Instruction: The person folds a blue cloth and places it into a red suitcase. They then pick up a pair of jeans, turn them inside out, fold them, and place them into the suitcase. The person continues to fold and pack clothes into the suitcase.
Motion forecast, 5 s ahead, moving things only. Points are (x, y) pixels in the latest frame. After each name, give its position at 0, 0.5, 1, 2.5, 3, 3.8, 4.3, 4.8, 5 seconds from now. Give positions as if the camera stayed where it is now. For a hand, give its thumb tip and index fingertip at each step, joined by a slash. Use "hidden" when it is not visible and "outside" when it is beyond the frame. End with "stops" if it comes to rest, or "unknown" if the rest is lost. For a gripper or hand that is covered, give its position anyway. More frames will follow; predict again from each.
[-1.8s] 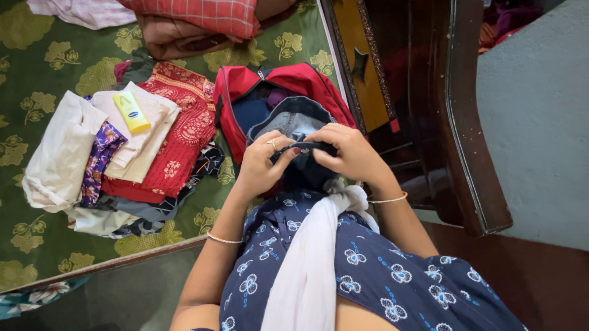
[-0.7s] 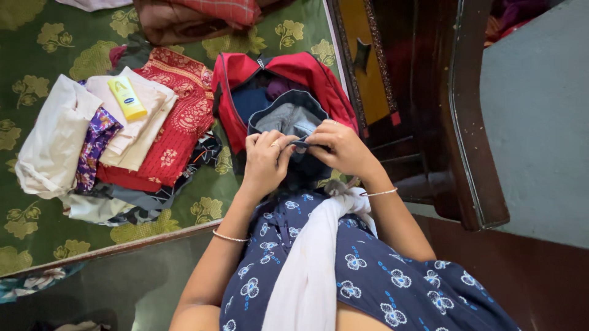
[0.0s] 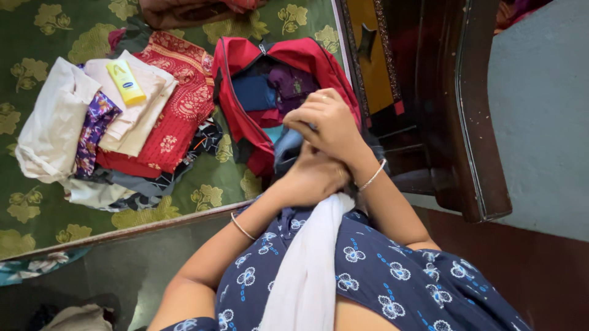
blue denim jeans: (292, 147) (301, 114) (299, 104) (290, 121) (287, 117) (281, 118) (280, 118) (282, 116) (284, 113)
left hand: (333, 172)/(334, 172) (292, 121)/(294, 118) (296, 111)/(296, 105) (284, 108)/(293, 116) (275, 101)/(283, 107) (275, 104)/(283, 107) stops
right hand: (294, 123)/(295, 118) (311, 134)/(311, 120) (305, 119)/(312, 103) (303, 129)/(300, 116) (299, 133)/(293, 114) (299, 133)/(286, 122) (300, 132)/(281, 122) (301, 134)/(276, 119) (298, 135)/(279, 113)

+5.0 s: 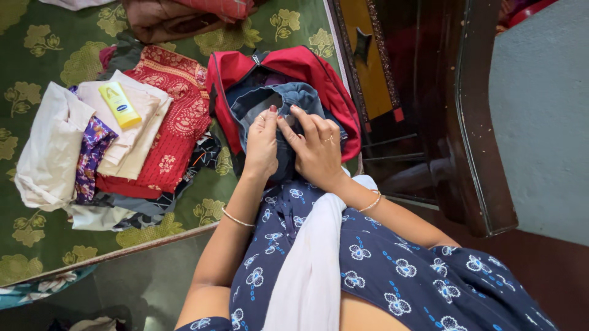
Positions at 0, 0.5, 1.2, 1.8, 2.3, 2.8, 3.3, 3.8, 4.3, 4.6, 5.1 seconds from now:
blue denim jeans: (285, 118) (288, 128) (279, 139) (276, 142) (268, 142) (275, 139) (286, 144) (273, 137) (269, 138) (267, 138) (286, 131)
left hand: (271, 110)/(281, 113) (266, 108)/(274, 120) (291, 134)/(296, 139) (272, 119)/(283, 118) (298, 156)/(300, 135) (291, 159)/(299, 142) (294, 161)/(297, 140) (289, 137)/(290, 132) (295, 138)/(288, 136) (298, 140)/(291, 136) (224, 151)/(229, 130)
right hand: (300, 139)/(280, 119) (312, 123)/(310, 99) (300, 135)/(302, 131) (300, 135)/(294, 129) (296, 137)/(300, 129) (305, 121)/(309, 113) (319, 108)/(320, 99) (294, 144)/(292, 114) (300, 133)/(305, 127) (303, 132)/(311, 133) (331, 118)/(339, 122)

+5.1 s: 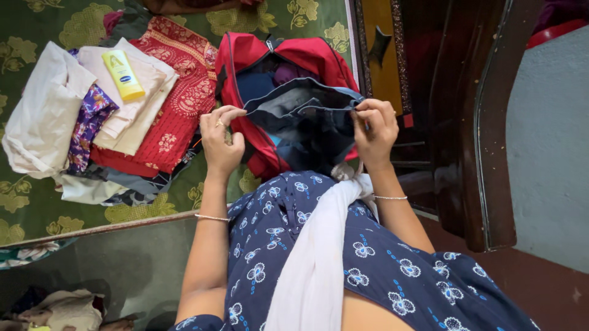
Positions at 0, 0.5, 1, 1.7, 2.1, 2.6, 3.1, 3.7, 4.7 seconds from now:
blue denim jeans: (304, 120) (309, 122) (322, 125) (324, 105) (332, 104) (335, 102) (333, 103) (326, 114) (332, 118)
left hand: (237, 132)/(245, 112) (263, 127)/(262, 108) (279, 129)/(278, 131) (303, 115)/(309, 128) (311, 110)/(313, 127) (315, 111)/(317, 123) (313, 113)/(316, 127) (312, 117)/(318, 127) (293, 140)/(286, 141)
right hand: (352, 111)/(360, 116) (354, 115)/(363, 122) (385, 91)/(394, 99) (333, 126)/(334, 121) (328, 138)/(321, 127) (327, 130)/(328, 128) (321, 138)/(324, 132) (333, 128)/(341, 114) (318, 141)/(319, 137)

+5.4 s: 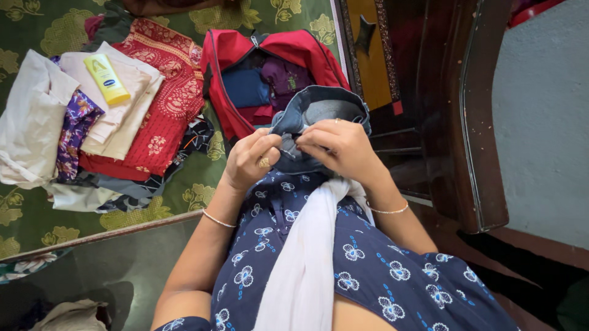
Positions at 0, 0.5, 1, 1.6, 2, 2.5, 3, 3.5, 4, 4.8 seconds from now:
blue denim jeans: (313, 122) (308, 122) (306, 122) (304, 122) (306, 121) (302, 124) (306, 123) (308, 120) (319, 122) (299, 119)
left hand: (278, 145)/(273, 147) (277, 150)/(268, 150) (277, 153)/(274, 149) (278, 151)/(274, 147) (277, 151)/(273, 148) (275, 150)/(271, 148) (275, 150)/(273, 148) (275, 146)/(275, 143) (285, 148)/(276, 146) (268, 128)/(253, 134)
right hand: (303, 148)/(303, 141) (293, 154)/(294, 143) (299, 139)/(303, 136) (294, 151)/(292, 141) (295, 137)/(299, 134) (304, 129)/(305, 131) (296, 147)/(290, 132) (303, 138)/(303, 135) (303, 150)/(306, 151) (376, 80)/(378, 54)

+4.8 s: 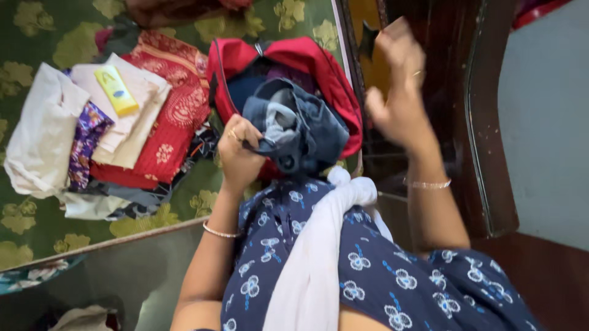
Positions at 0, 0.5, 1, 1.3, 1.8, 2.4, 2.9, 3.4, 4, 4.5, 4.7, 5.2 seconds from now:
blue denim jeans: (296, 127) (295, 122) (297, 125) (303, 128) (304, 135) (304, 147) (303, 166) (301, 173) (305, 150) (296, 138) stops
left hand: (266, 137)/(252, 143) (285, 147)/(282, 137) (278, 147)/(272, 138) (288, 144)/(276, 140) (284, 134)/(287, 120) (299, 133)/(311, 129) (298, 162)/(317, 158) (290, 168)/(315, 156) (301, 136)/(313, 130) (295, 109)/(307, 116) (290, 112)/(301, 115) (294, 117)/(303, 119)
right hand: (370, 88)/(371, 63) (290, 160)/(296, 146) (289, 162)/(305, 159) (294, 168)/(298, 164) (315, 147)/(313, 138) (316, 141)/(307, 146) (321, 163)/(302, 161) (321, 163)/(296, 161) (316, 112)/(314, 112) (315, 117)/(318, 115) (355, 89)/(355, 92) (312, 127)/(313, 119)

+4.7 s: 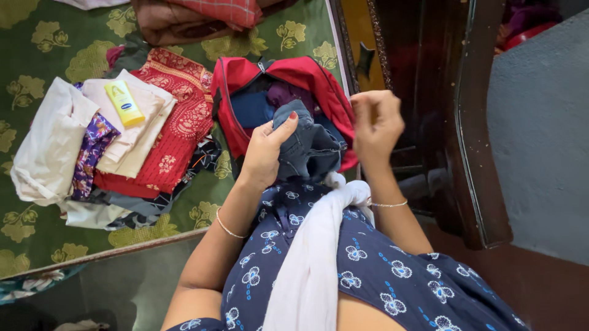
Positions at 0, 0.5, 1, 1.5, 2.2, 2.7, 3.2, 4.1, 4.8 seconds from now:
blue denim jeans: (304, 143) (302, 144) (300, 146) (298, 145) (291, 145) (298, 149) (291, 151) stops
left hand: (292, 118)/(303, 122) (296, 123)/(304, 126) (296, 125)/(302, 126) (296, 125)/(301, 126) (298, 126)/(299, 132) (297, 132)/(301, 138) (298, 134)/(299, 139) (299, 134)/(301, 141) (296, 130)/(299, 136)
right hand: (353, 97)/(353, 99) (313, 132)/(313, 125) (330, 119)/(334, 115) (318, 120)/(321, 120) (306, 137)/(310, 134) (336, 114)/(339, 116) (305, 142)/(307, 139) (306, 138)/(310, 138) (313, 131)/(316, 130)

